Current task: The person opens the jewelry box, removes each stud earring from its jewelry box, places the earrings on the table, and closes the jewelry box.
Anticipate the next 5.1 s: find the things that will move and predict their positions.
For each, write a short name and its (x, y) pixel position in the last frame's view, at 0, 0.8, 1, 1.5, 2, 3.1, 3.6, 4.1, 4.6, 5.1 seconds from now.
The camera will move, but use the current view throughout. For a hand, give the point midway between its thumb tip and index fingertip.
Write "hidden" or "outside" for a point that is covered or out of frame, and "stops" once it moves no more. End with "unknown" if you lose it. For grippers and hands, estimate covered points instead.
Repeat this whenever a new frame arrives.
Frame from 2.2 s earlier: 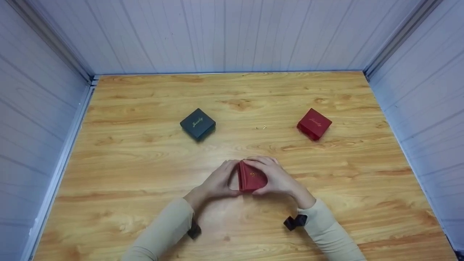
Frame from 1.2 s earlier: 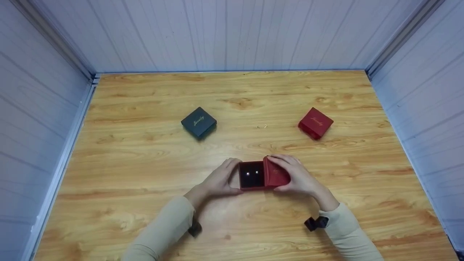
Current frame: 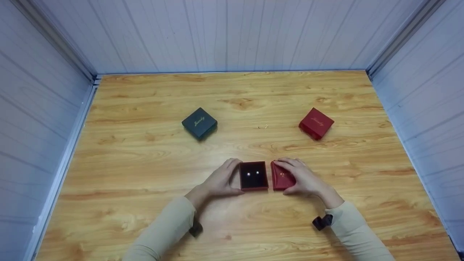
right hand: (277, 176) (275, 175) (273, 173) (269, 169) (263, 168) (255, 171) (255, 172) (254, 172) (255, 169) (257, 167)

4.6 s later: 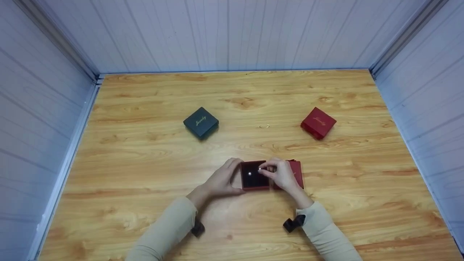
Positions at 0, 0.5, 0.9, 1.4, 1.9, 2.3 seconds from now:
pearl stud earring: (260, 169) (261, 166) (264, 161) (267, 152) (271, 144) (272, 139)
right hand: (257, 168) (259, 166) (262, 160) (265, 152) (269, 143) (270, 138)

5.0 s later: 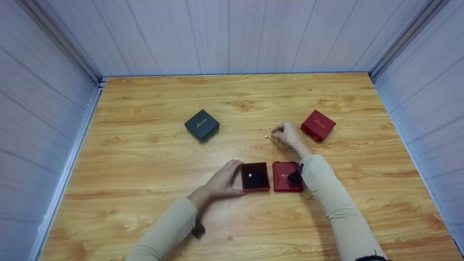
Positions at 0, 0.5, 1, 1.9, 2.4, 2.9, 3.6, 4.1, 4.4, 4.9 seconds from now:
right hand: (269, 133) (269, 135) (266, 139) (263, 151) (256, 159) (249, 166) (247, 172) stops

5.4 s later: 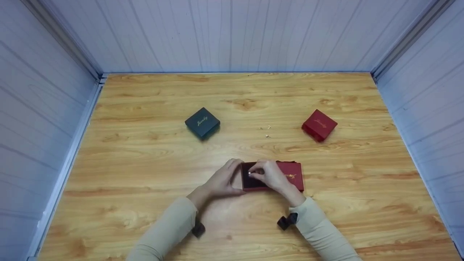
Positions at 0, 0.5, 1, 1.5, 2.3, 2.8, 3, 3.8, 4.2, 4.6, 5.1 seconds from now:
pearl stud earring: (249, 173) (249, 171) (250, 167) (256, 158) (260, 140) (261, 136) (261, 136) (261, 135) (260, 134) (260, 134) hidden
right hand: (246, 173) (246, 171) (247, 168) (253, 158) (259, 139) (258, 135) (260, 135) (258, 135) (257, 134) (257, 132) (258, 129)

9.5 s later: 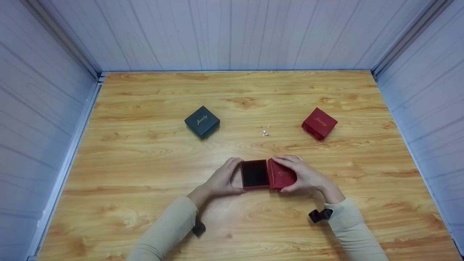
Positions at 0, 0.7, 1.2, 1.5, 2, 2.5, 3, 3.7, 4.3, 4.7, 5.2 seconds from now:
red jewelry box lid: (283, 173) (273, 173) (266, 171) (262, 171) (256, 173) stops
right hand: (275, 174) (265, 173) (258, 172) (255, 172) (250, 173) (247, 173) stops

